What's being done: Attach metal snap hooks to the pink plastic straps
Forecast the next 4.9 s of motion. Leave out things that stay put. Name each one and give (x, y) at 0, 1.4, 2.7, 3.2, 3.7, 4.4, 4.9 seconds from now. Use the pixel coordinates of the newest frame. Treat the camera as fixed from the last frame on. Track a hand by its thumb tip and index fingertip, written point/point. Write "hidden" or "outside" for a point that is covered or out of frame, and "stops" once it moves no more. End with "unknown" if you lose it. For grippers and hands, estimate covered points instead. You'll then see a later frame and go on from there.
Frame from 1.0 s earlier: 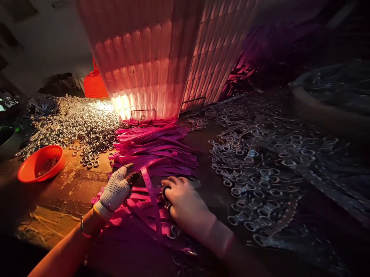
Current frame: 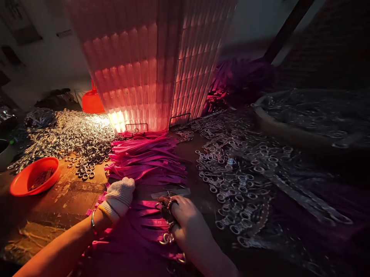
pink plastic strap: (124, 212) (127, 245) (117, 260) (115, 258) (140, 217) hidden hidden
bunch of metal snap hooks: (168, 209) (165, 208) (172, 210) (167, 207) (194, 208) hidden hidden
left hand: (128, 186)/(133, 184) (161, 207)/(154, 218) (159, 214)/(163, 223) (157, 215)/(160, 225) unknown
right hand: (173, 214)/(161, 207) (173, 218)/(167, 220) (179, 222)/(166, 208) (172, 225)/(170, 223) (203, 207)/(199, 202) (202, 203)/(184, 190) (176, 223)/(166, 218)

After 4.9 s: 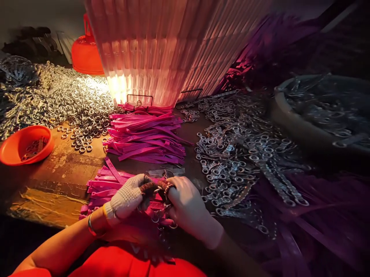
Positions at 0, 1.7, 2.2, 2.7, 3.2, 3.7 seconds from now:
pink plastic strap: (145, 202) hidden hidden (124, 173) (146, 204) hidden

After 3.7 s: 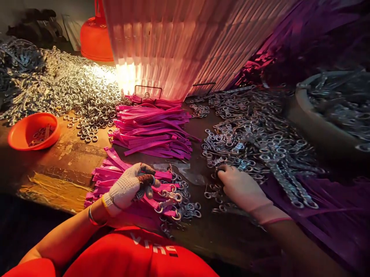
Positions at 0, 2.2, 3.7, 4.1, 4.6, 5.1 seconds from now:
pink plastic strap: hidden hidden (95, 168) (149, 201) (152, 202) (155, 188)
bunch of metal snap hooks: (220, 173) (195, 192) (148, 182) (163, 194) (168, 193) (162, 194)
right hand: (229, 179)/(220, 180) (198, 191)/(189, 182) (153, 184)/(144, 179) (171, 196)/(163, 193) (178, 203)/(163, 187) (164, 204)/(163, 201)

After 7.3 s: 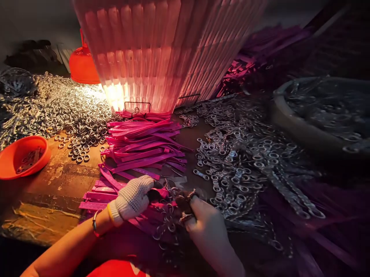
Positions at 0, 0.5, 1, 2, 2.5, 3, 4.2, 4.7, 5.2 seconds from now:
pink plastic strap: (139, 223) (155, 196) (146, 205) (151, 207) (152, 205) (142, 199) hidden hidden hidden
pink plastic strap: hidden hidden hidden hidden hidden hidden (148, 217) (137, 210) (136, 219)
bunch of metal snap hooks: (184, 206) (175, 202) (168, 203) (163, 199) (163, 199) (164, 221) (160, 212) (146, 208) (146, 199)
left hand: (161, 196)/(163, 192) (152, 190)/(160, 186) (149, 191)/(151, 193) (153, 200)/(151, 204) (151, 203)/(150, 209) (131, 193)/(130, 193) (148, 201)/(152, 199) (138, 196)/(139, 187) (136, 197)/(139, 176)
right hand: (186, 211)/(181, 213) (180, 210)/(165, 197) (174, 211)/(159, 197) (166, 209)/(162, 206) (168, 209)/(162, 200) (166, 218)/(169, 214) (165, 213)/(147, 195) (144, 214)/(144, 217) (147, 203)/(139, 195)

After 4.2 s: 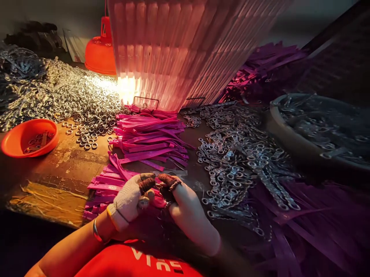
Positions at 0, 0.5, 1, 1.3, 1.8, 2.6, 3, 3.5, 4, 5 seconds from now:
pink plastic strap: (157, 197) (146, 192) (146, 198) (145, 199) (148, 187) (132, 191) (142, 205) hidden hidden hidden
pink plastic strap: hidden hidden hidden hidden hidden hidden hidden (146, 200) (151, 198) (138, 189)
bunch of metal snap hooks: (168, 194) (153, 191) (155, 183) (154, 186) (158, 179) (146, 213) (154, 195) (153, 187) (160, 189) (187, 201)
left hand: (159, 183)/(161, 182) (148, 179)/(148, 172) (147, 179)/(150, 162) (150, 182)/(154, 166) (143, 173)/(147, 168) (117, 161)/(119, 162) (125, 172)/(129, 171) (148, 179)/(141, 195) (155, 192)/(154, 201) (124, 175)/(125, 171)
right hand: (172, 195)/(157, 178) (151, 196)/(150, 199) (156, 185)/(148, 179) (156, 191)/(152, 189) (155, 177)/(154, 183) (142, 209)/(144, 218) (142, 192)/(137, 195) (163, 189)/(155, 193) (170, 195)/(159, 191) (198, 194)/(194, 190)

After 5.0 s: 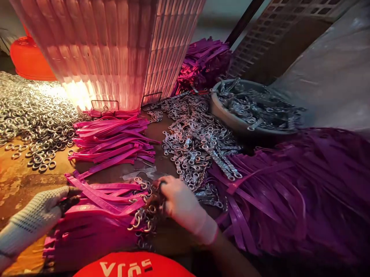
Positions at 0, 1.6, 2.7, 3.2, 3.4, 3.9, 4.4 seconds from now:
pink plastic strap: hidden (115, 222) hidden hidden hidden (115, 233) (93, 195)
bunch of metal snap hooks: (155, 202) (127, 203) hidden hidden hidden (133, 215) (133, 207)
left hand: (81, 198)/(84, 191) (116, 203)/(116, 187) (133, 166)/(133, 164) unknown
right hand: (163, 192)/(160, 188) (128, 205)/(118, 198) unknown

